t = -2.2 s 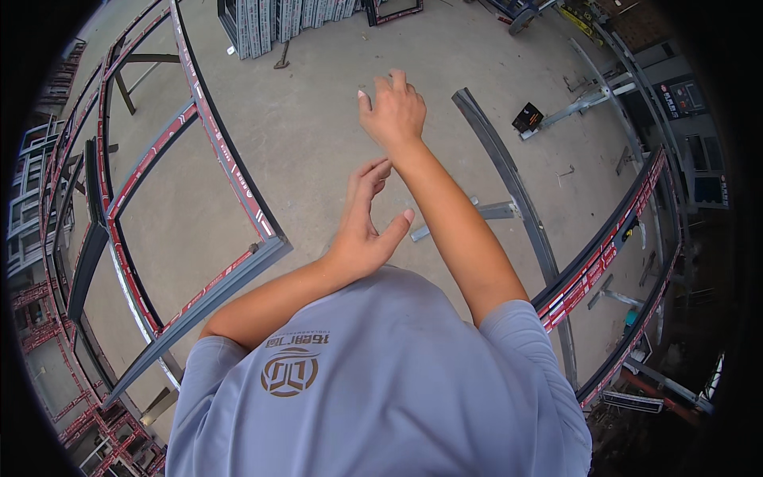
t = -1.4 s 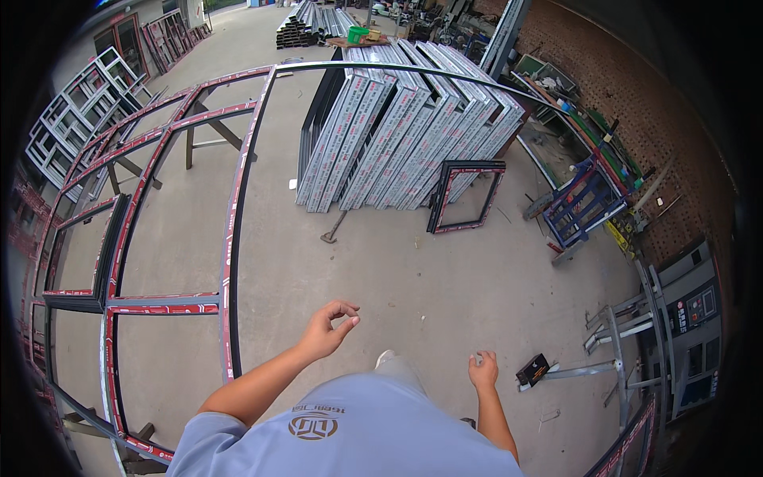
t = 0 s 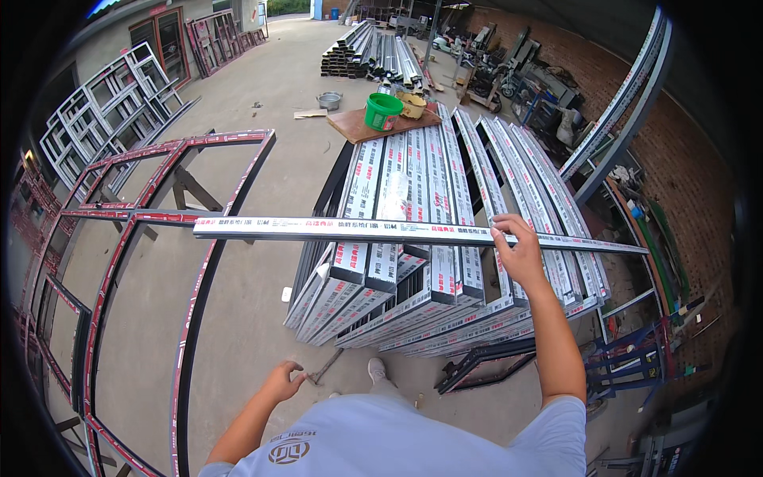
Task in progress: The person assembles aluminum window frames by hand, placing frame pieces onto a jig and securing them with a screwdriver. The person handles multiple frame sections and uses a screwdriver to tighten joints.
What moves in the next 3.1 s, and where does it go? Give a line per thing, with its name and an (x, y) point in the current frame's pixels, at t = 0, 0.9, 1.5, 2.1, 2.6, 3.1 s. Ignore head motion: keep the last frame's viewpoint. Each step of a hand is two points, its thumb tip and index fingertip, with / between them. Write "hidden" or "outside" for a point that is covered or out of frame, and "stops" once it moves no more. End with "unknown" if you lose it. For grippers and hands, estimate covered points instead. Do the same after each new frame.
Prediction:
yellow bowl of small hardware: (412, 106) (408, 105) (427, 137) (422, 154) stops
left hand: (307, 375)/(301, 369) (310, 407)/(302, 412) (312, 410)/(303, 414) (311, 426)/(302, 428) (349, 436)/(340, 443) (352, 427)/(345, 434)
right hand: (496, 233)/(496, 230) (406, 117)/(412, 110) (439, 153)/(443, 151) (424, 127)/(423, 124) (390, 111)/(389, 105) (391, 111)/(389, 106)

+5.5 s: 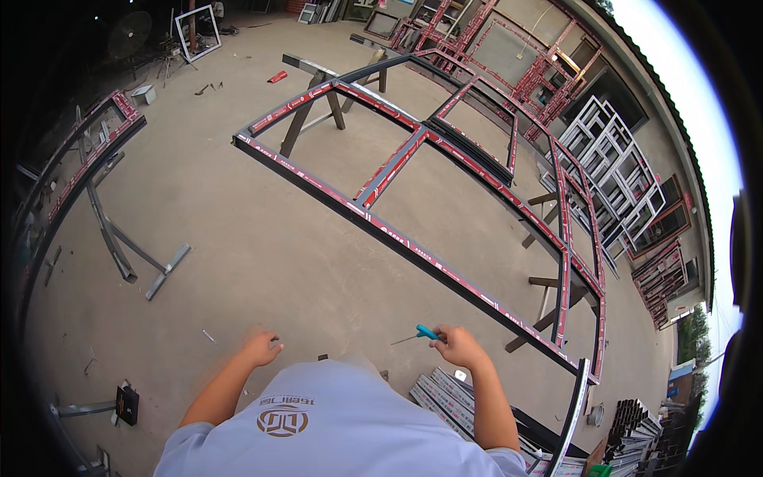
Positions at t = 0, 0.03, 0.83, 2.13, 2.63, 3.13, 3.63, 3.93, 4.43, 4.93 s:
teal T-handle screwdriver (hex key): (420, 334) (412, 303) (255, 171) (202, 93) (238, 74) (257, 69) (283, 65) (305, 67) (365, 82) (396, 98)
left hand: (281, 352)/(275, 345) (276, 356)/(270, 349) (217, 213)/(217, 214) (195, 90)/(198, 92) (236, 71)/(238, 73) (262, 65)/(260, 67) (289, 62)/(287, 64) (311, 65)/(309, 67) (371, 80)/(366, 81) (400, 97)/(396, 99)
right hand: (433, 345)/(432, 338) (430, 329)/(429, 319) (248, 177)/(245, 176) (229, 100)/(239, 107) (254, 128)/(268, 131) (266, 132)/(283, 136) (280, 128)/(297, 133) (281, 121)/(297, 128) (346, 116)/(355, 129) (395, 131)/(401, 140)

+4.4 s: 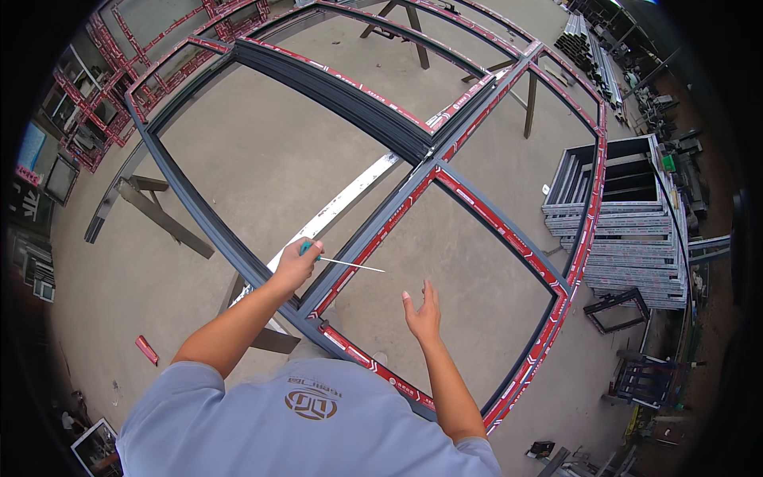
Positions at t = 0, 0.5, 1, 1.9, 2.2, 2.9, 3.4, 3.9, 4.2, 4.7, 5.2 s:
teal T-handle screwdriver (hex key): (327, 259) (331, 187) (352, 171) (375, 173) (392, 171) (406, 173) (410, 175) (414, 170) (414, 177) (404, 187) (404, 186)
left hand: (322, 244)/(320, 255) (327, 177)/(327, 187) (349, 162)/(351, 172) (375, 164)/(380, 175) (388, 170)/(390, 178) (400, 188)/(401, 191) (407, 180)/(410, 190) (411, 185)/(408, 188) (414, 196)/(409, 191) (405, 201)/(406, 183) (400, 199)/(391, 198)
right hand: (403, 297)/(426, 282) (404, 207)/(433, 204) (411, 206)/(435, 204) (413, 202)/(432, 201) (412, 201)/(437, 203) (407, 197)/(434, 201) (408, 198)/(436, 201) (413, 193)/(435, 201) (424, 193)/(435, 202) (420, 190)/(436, 200) (417, 189)/(433, 200)

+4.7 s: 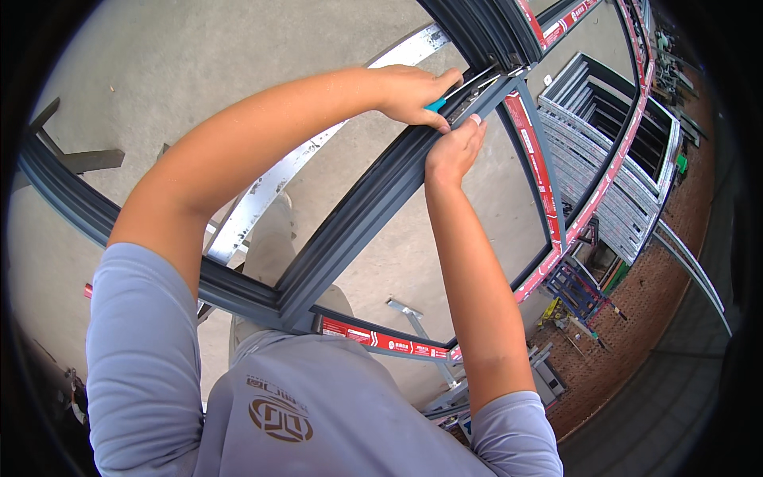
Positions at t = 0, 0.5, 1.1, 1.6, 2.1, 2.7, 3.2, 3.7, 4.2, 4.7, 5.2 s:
left hand: (447, 128)/(447, 87) (439, 124)/(417, 107) (458, 118)/(427, 109) (453, 126)/(425, 110) (450, 125)/(432, 107) (442, 117)/(435, 100) (445, 123)/(447, 110) (430, 121)/(423, 112) (422, 117)/(416, 111) (417, 115)/(415, 109) (428, 122)/(426, 116)

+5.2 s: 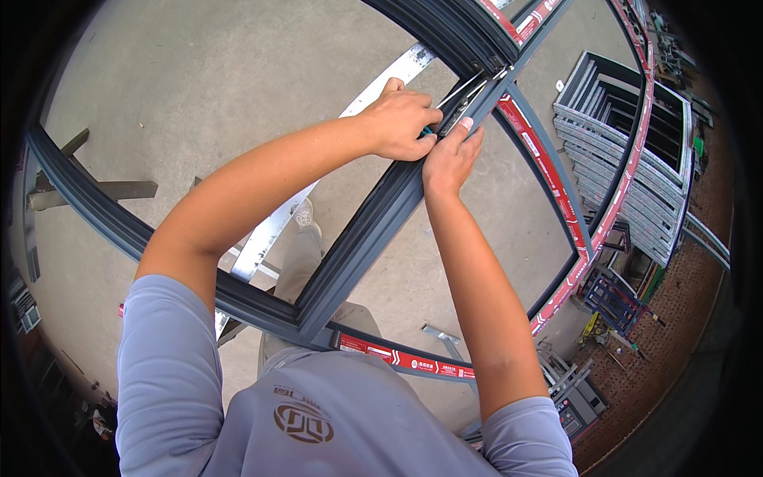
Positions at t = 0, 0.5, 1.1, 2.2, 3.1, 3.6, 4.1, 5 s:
teal T-handle screwdriver (hex key): (444, 105) (447, 109) (451, 105) (456, 101) (447, 121) (448, 115) stops
left hand: (427, 138)/(425, 132) (433, 140)/(430, 127) (430, 138)/(444, 123) (452, 114)/(436, 127) (442, 141)/(445, 121) (441, 142)/(463, 117) (460, 122)/(454, 122) (463, 135)/(433, 133)

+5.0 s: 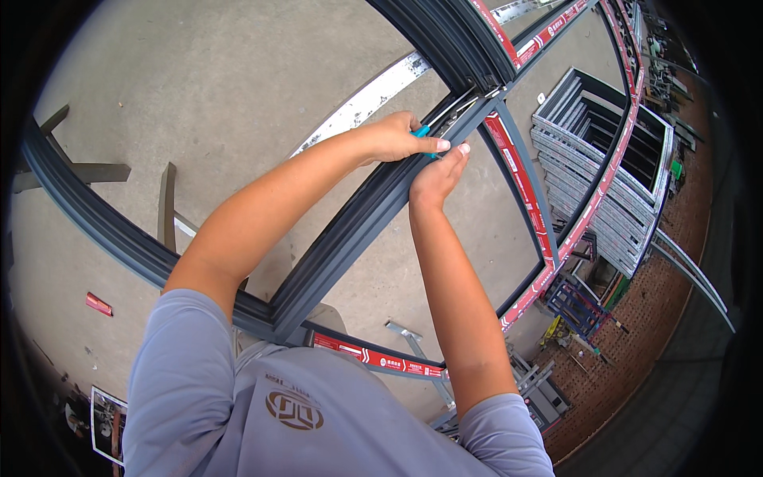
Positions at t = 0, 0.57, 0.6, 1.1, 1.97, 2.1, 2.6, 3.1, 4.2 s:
teal T-handle screwdriver (hex key): (432, 124) (427, 125) (426, 126) (431, 126) (443, 124) (448, 123) (430, 121) (426, 124) (447, 112)
left hand: (448, 148)/(417, 140) (430, 122)/(418, 143) (430, 118)/(418, 139) (433, 118)/(430, 139) (447, 116)/(436, 136) (448, 116)/(436, 139) (442, 112)/(431, 131) (433, 116)/(426, 136) (446, 108)/(431, 130)
right hand: (466, 148)/(461, 136) (463, 143)/(461, 138) (462, 143)/(461, 138) (462, 141)/(461, 136) (461, 143)/(463, 139) (461, 142)/(466, 139) (459, 140)/(465, 140) (451, 140)/(463, 142) (451, 139)/(461, 138)

